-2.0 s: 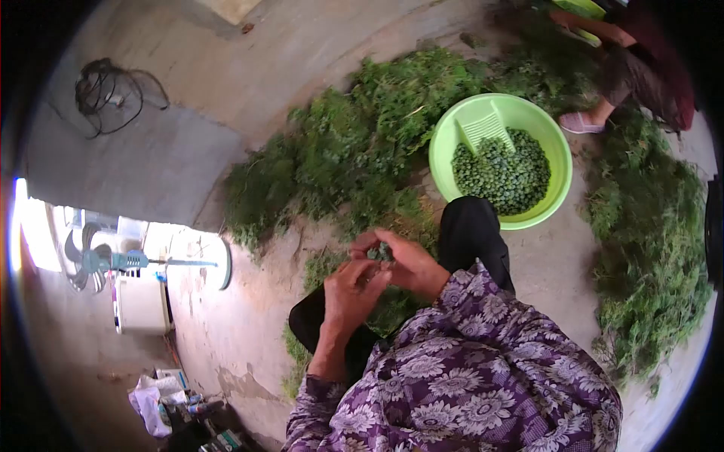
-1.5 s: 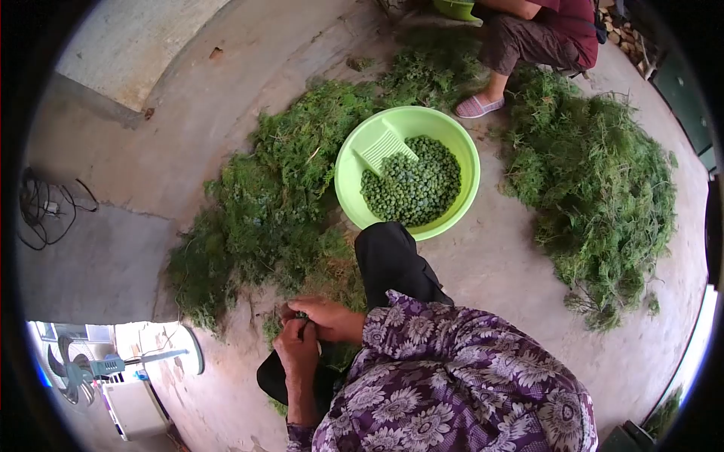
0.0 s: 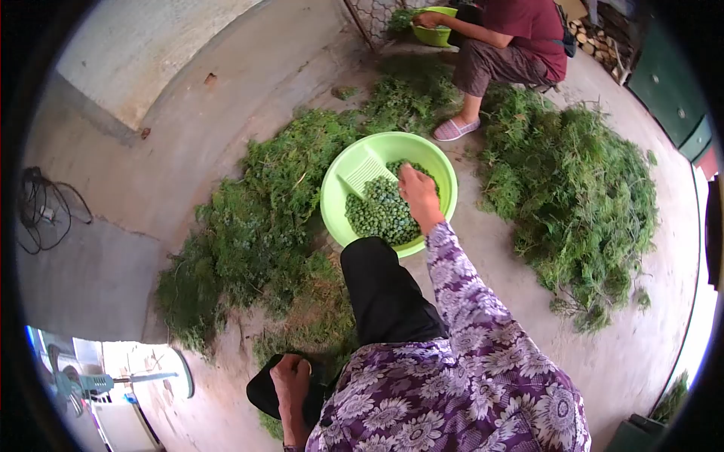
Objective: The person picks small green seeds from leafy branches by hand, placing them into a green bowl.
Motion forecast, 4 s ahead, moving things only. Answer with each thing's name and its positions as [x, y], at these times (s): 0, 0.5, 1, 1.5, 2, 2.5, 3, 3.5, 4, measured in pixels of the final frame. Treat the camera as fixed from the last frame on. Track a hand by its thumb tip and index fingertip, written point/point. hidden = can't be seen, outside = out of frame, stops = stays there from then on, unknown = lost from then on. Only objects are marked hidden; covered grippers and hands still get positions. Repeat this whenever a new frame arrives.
small leafy cypress sprig: [305, 350] [303, 356] [262, 317] hidden hidden hidden hidden hidden hidden
green cypress sprig with seeds: hidden hidden hidden [320, 267] [320, 267] [303, 255] [247, 271] [235, 276] [245, 269]
left hand: [302, 363]/[300, 364] [305, 371]/[300, 371] [276, 338]/[272, 337] [275, 326]/[275, 324] [262, 324]/[261, 318] [261, 313]/[257, 310] [219, 295]/[226, 289] [214, 296]/[216, 291] [220, 290]/[220, 286]
right hand: [407, 167]/[400, 181] [427, 224]/[424, 230] [306, 217]/[304, 222] [313, 270]/[319, 267] [312, 264]/[310, 251] [286, 259]/[296, 250] [239, 295]/[246, 293] [223, 263]/[227, 261] [229, 268]/[230, 263]

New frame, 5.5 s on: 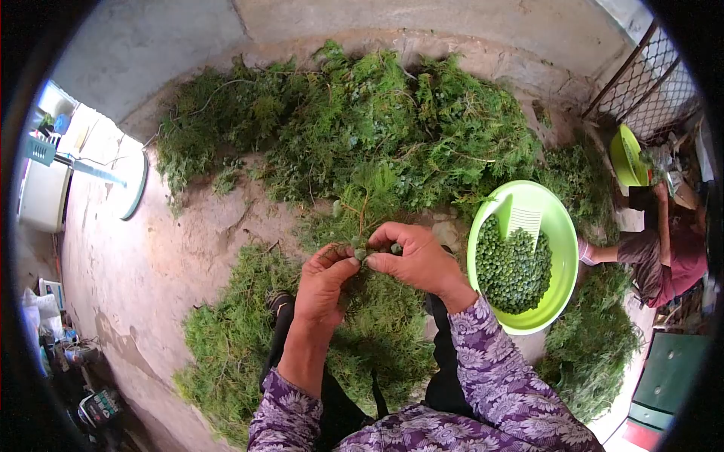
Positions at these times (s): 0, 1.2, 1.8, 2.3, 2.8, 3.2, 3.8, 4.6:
green cypress sprig with seeds: [364, 215] [351, 222] [356, 225] [360, 225] [359, 243] [370, 243] [372, 264] [371, 261]
handful of green seeds: [396, 249] [380, 246] [379, 260] [415, 243] [401, 241] [395, 241] [397, 251] hidden
left hand: [354, 259]/[351, 250] [357, 264]/[356, 259] [361, 275]/[360, 265] [345, 261]/[352, 257] [359, 276]/[358, 270] [361, 279]/[362, 269] [371, 283]/[372, 261] [406, 309]/[403, 299]
right hand: [370, 261]/[370, 247] [352, 262]/[365, 245] [374, 253]/[372, 256] [422, 228]/[405, 228] [376, 251]/[373, 213] [376, 260]/[378, 226] [378, 276]/[376, 251] [413, 314]/[420, 295]

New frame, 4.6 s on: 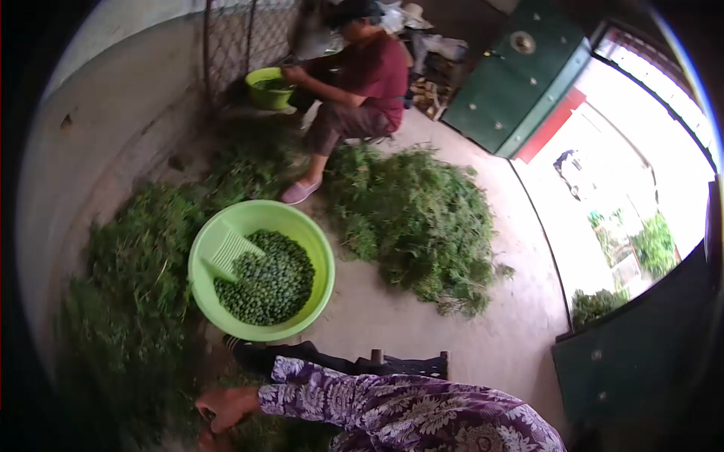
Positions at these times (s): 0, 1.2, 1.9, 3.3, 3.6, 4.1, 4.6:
green cypress sprig with seeds: [195, 420] [212, 426] [196, 442] hidden hidden hidden hidden
small green seed cluster: hidden hidden hidden hidden [191, 383] [202, 388] [199, 401]
left hand: [219, 426]/[214, 423] [203, 440]/[199, 430] outside/[185, 450] outside outside stops
right hand: [219, 427]/[209, 414] [239, 383]/[220, 376] [205, 315]/[210, 317] [196, 389]/[191, 380] [195, 388]/[190, 380] [198, 383]/[198, 386] [192, 397]/[190, 398]

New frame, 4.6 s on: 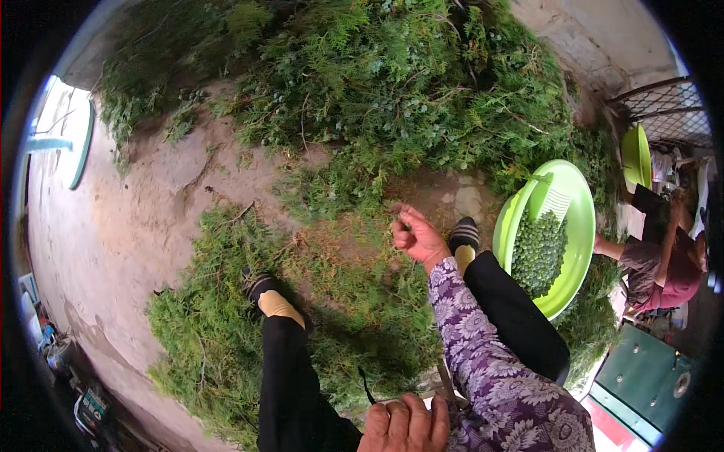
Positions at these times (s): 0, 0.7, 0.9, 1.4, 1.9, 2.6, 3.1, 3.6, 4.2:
thin-stemmed cypress sprig: [356, 183] [347, 182] [355, 192] [404, 251] [492, 350] [537, 299] [549, 330] [542, 370] [408, 363]
handful of green seeds: hidden hidden hidden hidden hidden hidden hidden [549, 366] [580, 391]
left hand: [434, 427]/[438, 399] [417, 426]/[421, 401] [426, 436]/[432, 410] [489, 412]/[475, 383] [460, 360]/[469, 340] [481, 305]/[494, 303] [515, 337]/[501, 309] [515, 404]/[506, 364] [356, 353]/[380, 345]
right hand: [405, 213]/[397, 207] [362, 176]/[368, 178] [376, 197]/[383, 200] [452, 268]/[458, 253] [539, 354]/[528, 332] [557, 341]/[552, 311] [568, 333]/[555, 325] [564, 337]/[551, 350] [576, 389]/[563, 398]

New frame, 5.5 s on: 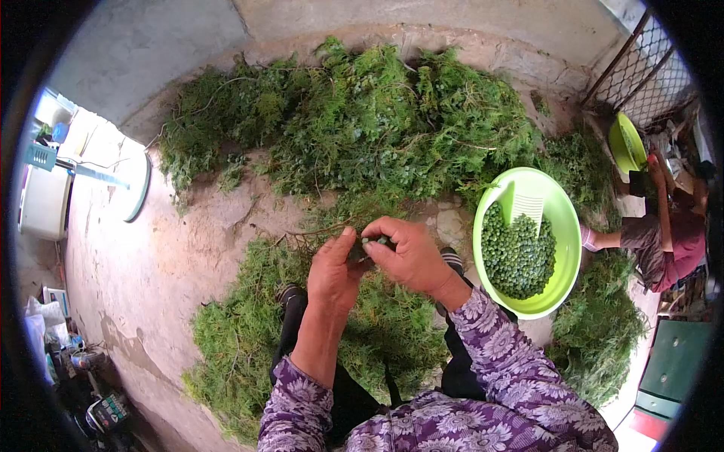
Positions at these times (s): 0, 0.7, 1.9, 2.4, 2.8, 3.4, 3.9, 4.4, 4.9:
thin-stemmed cypress sprig: [351, 228] [356, 224] [352, 227] [353, 224] [320, 223] [348, 219] [382, 272] hidden hidden
forked cypress branch with seeds: hidden hidden hidden hidden hidden hidden [329, 225] [329, 225] [314, 218]
left hand: [347, 230]/[352, 230] [340, 227]/[342, 228] [336, 228]/[353, 225] [333, 232]/[348, 229] [293, 222]/[309, 209] [308, 222]/[318, 232] [389, 304]/[384, 297] [397, 315]/[389, 299] [358, 318]/[358, 303]
right hand: [370, 249]/[370, 235] [373, 248]/[372, 243] [356, 251]/[364, 233] [367, 257]/[376, 258] [377, 238]/[373, 239] [378, 227]/[378, 235] [531, 207]/[535, 201] [438, 217]/[442, 219] [320, 225]/[325, 217]

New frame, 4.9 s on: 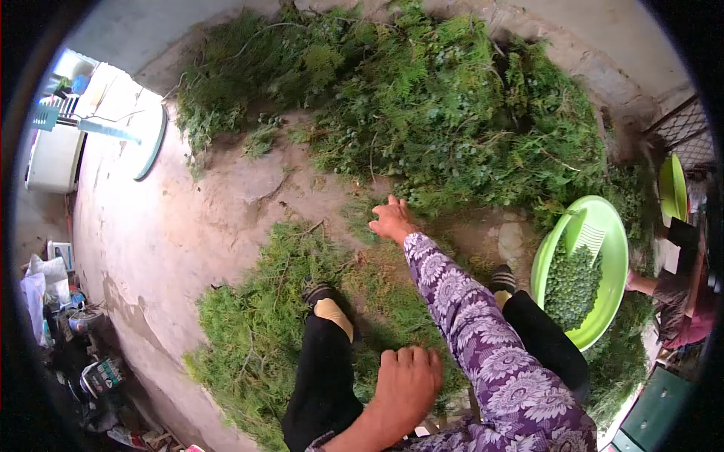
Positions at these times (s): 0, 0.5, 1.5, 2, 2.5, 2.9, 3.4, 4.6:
forked cypress branch with seeds: [371, 217] [380, 237] [416, 392] [489, 346] [530, 339] [531, 338] [532, 349] [536, 360]
left hand: [427, 374]/[430, 355] [430, 375]/[433, 351] [397, 290]/[391, 252] [451, 309]/[458, 283] [464, 310]/[457, 299] [471, 308]/[462, 297] [469, 307]/[465, 297] [470, 310]/[471, 299]
right hand: [372, 222]/[379, 211] [401, 232]/[407, 232] [458, 392]/[459, 378] [523, 364]/[529, 339] [510, 342]/[528, 312] [515, 331]/[524, 305] [514, 332]/[522, 308] [508, 361]/[498, 370]

